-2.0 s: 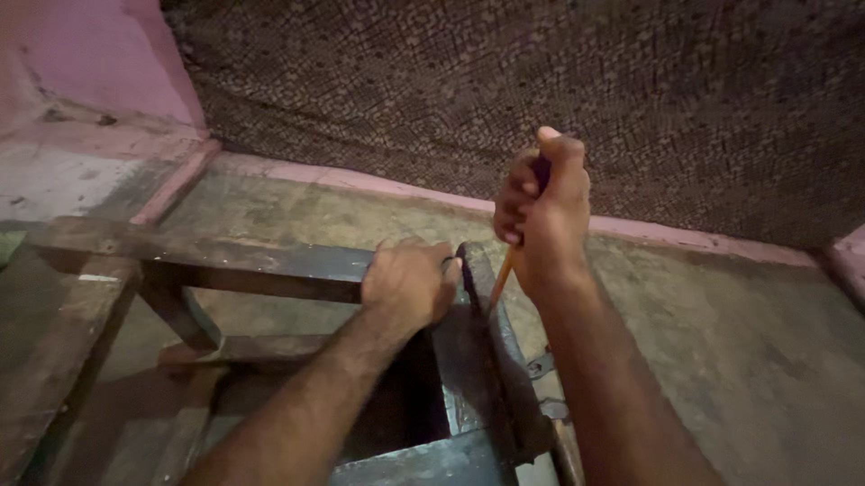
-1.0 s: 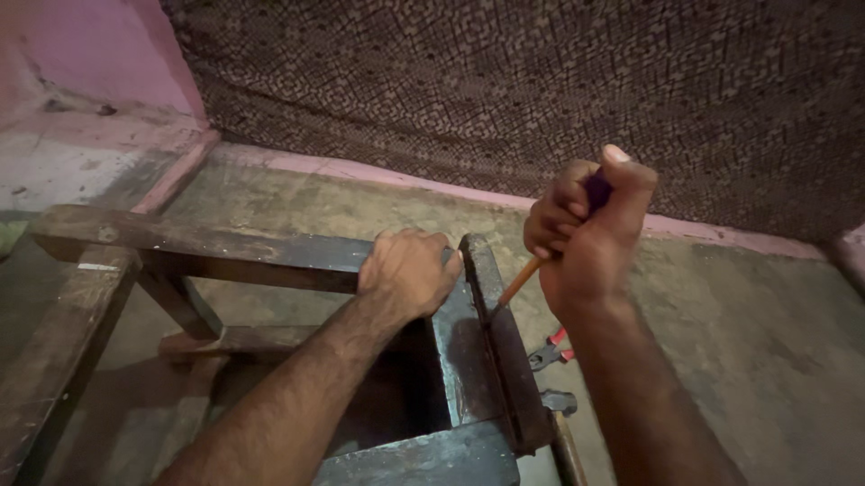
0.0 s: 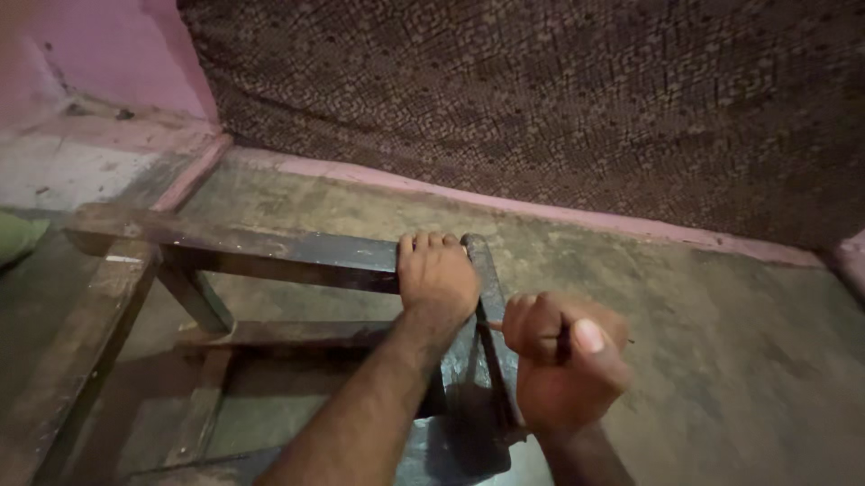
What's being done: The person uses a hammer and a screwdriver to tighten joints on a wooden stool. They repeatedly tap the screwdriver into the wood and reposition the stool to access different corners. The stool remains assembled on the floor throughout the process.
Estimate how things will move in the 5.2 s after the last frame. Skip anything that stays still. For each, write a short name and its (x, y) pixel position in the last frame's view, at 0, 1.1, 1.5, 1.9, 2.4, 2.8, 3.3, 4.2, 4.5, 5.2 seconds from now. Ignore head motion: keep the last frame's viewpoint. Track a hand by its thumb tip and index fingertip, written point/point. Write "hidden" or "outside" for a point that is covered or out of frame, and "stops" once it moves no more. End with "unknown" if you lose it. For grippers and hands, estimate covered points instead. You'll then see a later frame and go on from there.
purple-handled screwdriver: (527, 333) (556, 312) (561, 310) (557, 308) (530, 265) (525, 259) (530, 258) (547, 273) (542, 278) (535, 278)
hammer with wooden handle: (562, 420) (562, 420) (562, 420) (562, 420) (562, 420) (562, 420) (573, 452) outside (780, 175) (713, 203)
left hand: (462, 255)/(450, 242) (463, 259)/(448, 246) (463, 263)/(452, 250) (460, 257)/(450, 249) (462, 258)/(448, 249) (467, 254)/(454, 248) (478, 221)/(472, 224) (543, 305)/(528, 312) (540, 306)/(523, 313) (535, 304)/(516, 315)
right hand: (588, 328)/(568, 355) (661, 277)/(605, 318) (665, 276)/(614, 309) (664, 264)/(607, 308) (593, 190)/(565, 247) (578, 157)/(552, 225) (560, 480)/(598, 468) outside/(846, 268) (817, 238)/(817, 289) (745, 274)/(758, 309)

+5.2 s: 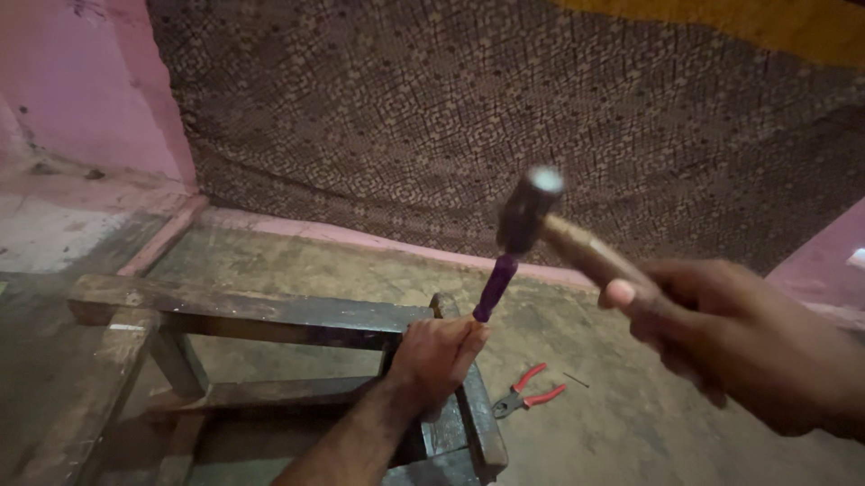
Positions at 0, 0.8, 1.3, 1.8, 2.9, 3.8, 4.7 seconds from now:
wooden stool: (270, 402) (270, 402) (270, 402) (270, 402) (270, 402) (302, 396) (302, 403)
purple-handled screwdriver: (484, 311) (479, 309) (474, 309) (472, 306) (480, 305) (494, 306) (511, 306)
hammer with wooden handle: (584, 251) (604, 240) (582, 256) (572, 258) (528, 481) (549, 470) (549, 470)
left hand: (484, 331)/(470, 341) (478, 330)/(465, 342) (478, 331)/(462, 341) (475, 326)/(462, 338) (443, 316)/(426, 304) (450, 305)/(432, 299) (462, 321)/(430, 305)
right hand: (615, 298)/(631, 323) (615, 290)/(632, 320) (609, 299)/(623, 331) (603, 305)/(627, 337) (537, 463)/(547, 464) (519, 254)/(487, 290) (530, 237)/(542, 271)

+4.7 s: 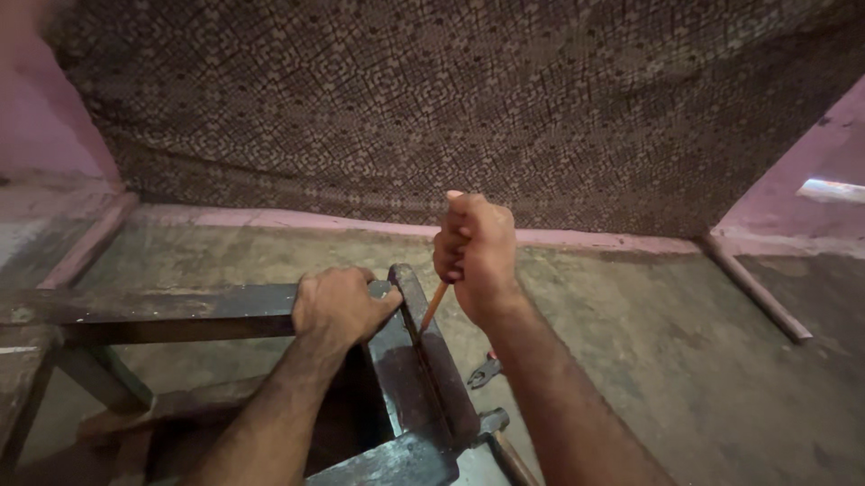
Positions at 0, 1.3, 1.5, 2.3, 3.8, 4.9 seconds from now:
wooden stool: (223, 405) (214, 408) (213, 409) (207, 411) stops
purple-handled screwdriver: (449, 273) (410, 247) (404, 248) (439, 265) (448, 261) (448, 268)
left hand: (403, 294)/(370, 280) (390, 280)/(371, 281) (393, 282)/(369, 283) (397, 307)/(373, 275) (393, 307)/(370, 279) (388, 307)/(366, 280)
right hand: (459, 194)/(476, 231) (378, 212)/(384, 259) (377, 212)/(385, 260) (451, 184)/(460, 219) (463, 184)/(476, 220) (464, 189)/(477, 222)

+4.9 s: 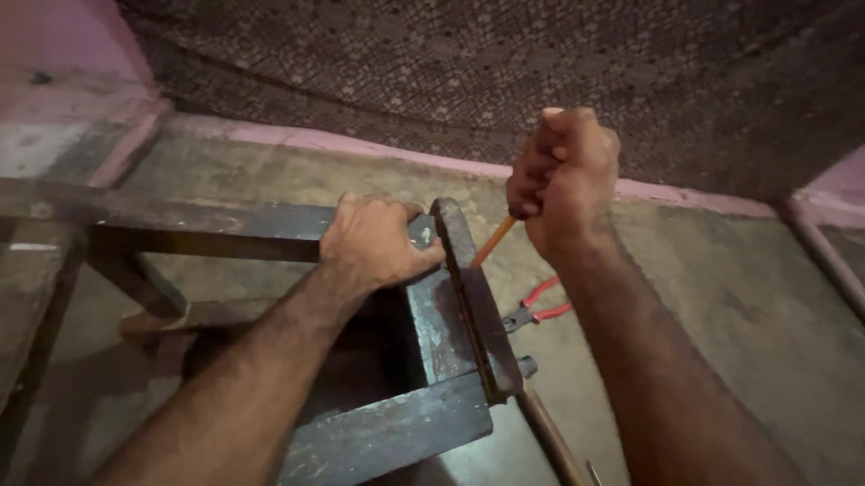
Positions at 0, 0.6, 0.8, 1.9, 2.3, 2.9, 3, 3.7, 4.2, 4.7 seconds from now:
wooden stool: (243, 337) (253, 340) (245, 342) (233, 257) (226, 254) (225, 254) (226, 257) (288, 228) (294, 214) (287, 214)
purple-handled screwdriver: (519, 209) (510, 198) (499, 200) (429, 185) (413, 194) (423, 214) (426, 219) (420, 221) (393, 221) (394, 233)
left hand: (441, 248)/(417, 216) (413, 471)/(373, 333) (354, 468)/(337, 384) (378, 246)/(347, 268) (380, 243)/(355, 276) (383, 241)/(352, 278) (394, 246)/(349, 284) (404, 251)/(355, 260) (418, 223)/(376, 232) (411, 224)/(356, 236)
right hand: (557, 110)/(566, 155) (536, 95)/(546, 143) (525, 93)/(537, 143) (447, 67)/(461, 122) (433, 72)/(446, 126) (438, 119)/(453, 171) (449, 122)/(462, 174) (440, 118)/(461, 181) (391, 107)/(400, 171) (401, 127)/(406, 190)

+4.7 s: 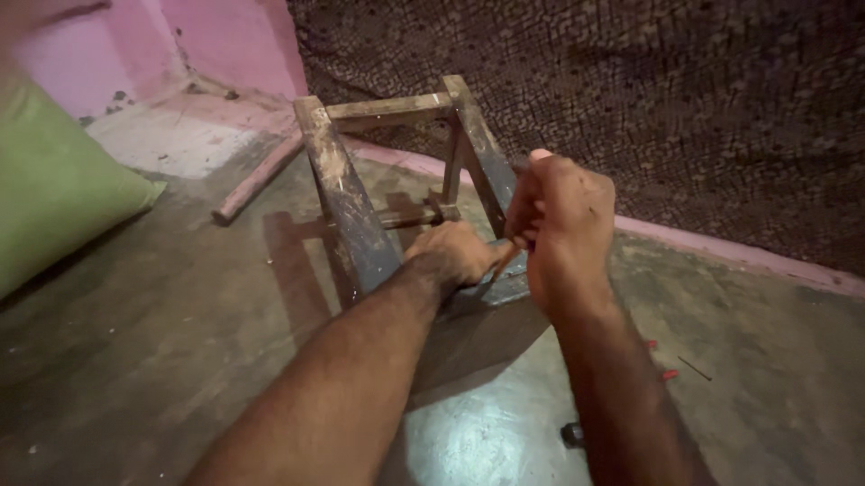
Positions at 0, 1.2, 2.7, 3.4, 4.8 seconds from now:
wooden stool: (416, 223) (430, 224) (440, 223) (448, 206) (462, 202)
purple-handled screwdriver: (522, 242) (503, 255) (503, 268) (510, 215) (506, 227)
left hand: (523, 247)/(467, 253) (515, 253)/(473, 256) (519, 256)/(467, 249) (513, 223)/(480, 226) (514, 223)/(481, 213)
right hand: (545, 154)/(539, 206) (531, 182)/(519, 238) (532, 209)/(511, 262) (527, 134)/(526, 178) (524, 150)/(514, 206)

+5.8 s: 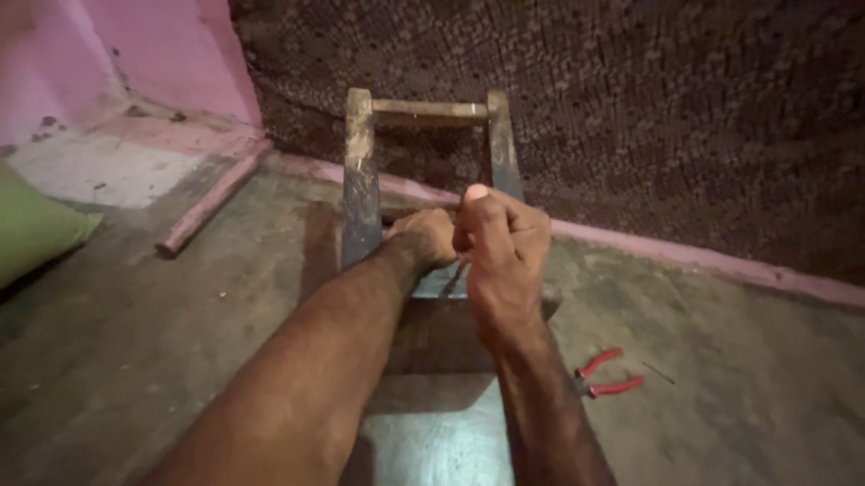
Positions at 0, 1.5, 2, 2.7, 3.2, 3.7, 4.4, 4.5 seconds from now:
purple-handled screwdriver: (469, 255) (467, 235) (467, 250) (463, 242) (463, 250) (466, 256) stops
left hand: (482, 251)/(447, 238) (494, 266)/(468, 241) (495, 241)/(445, 240) (471, 256)/(461, 233) (472, 248)/(452, 234) (470, 252)/(445, 241) (472, 256)/(445, 242) (473, 259)/(443, 243)
right hand: (480, 191)/(470, 240) (479, 155)/(455, 187) (479, 175)/(482, 218) (436, 204)/(449, 244) (443, 223)/(459, 258) (446, 229)/(456, 262) (448, 239)/(458, 272) (447, 240)/(461, 273)

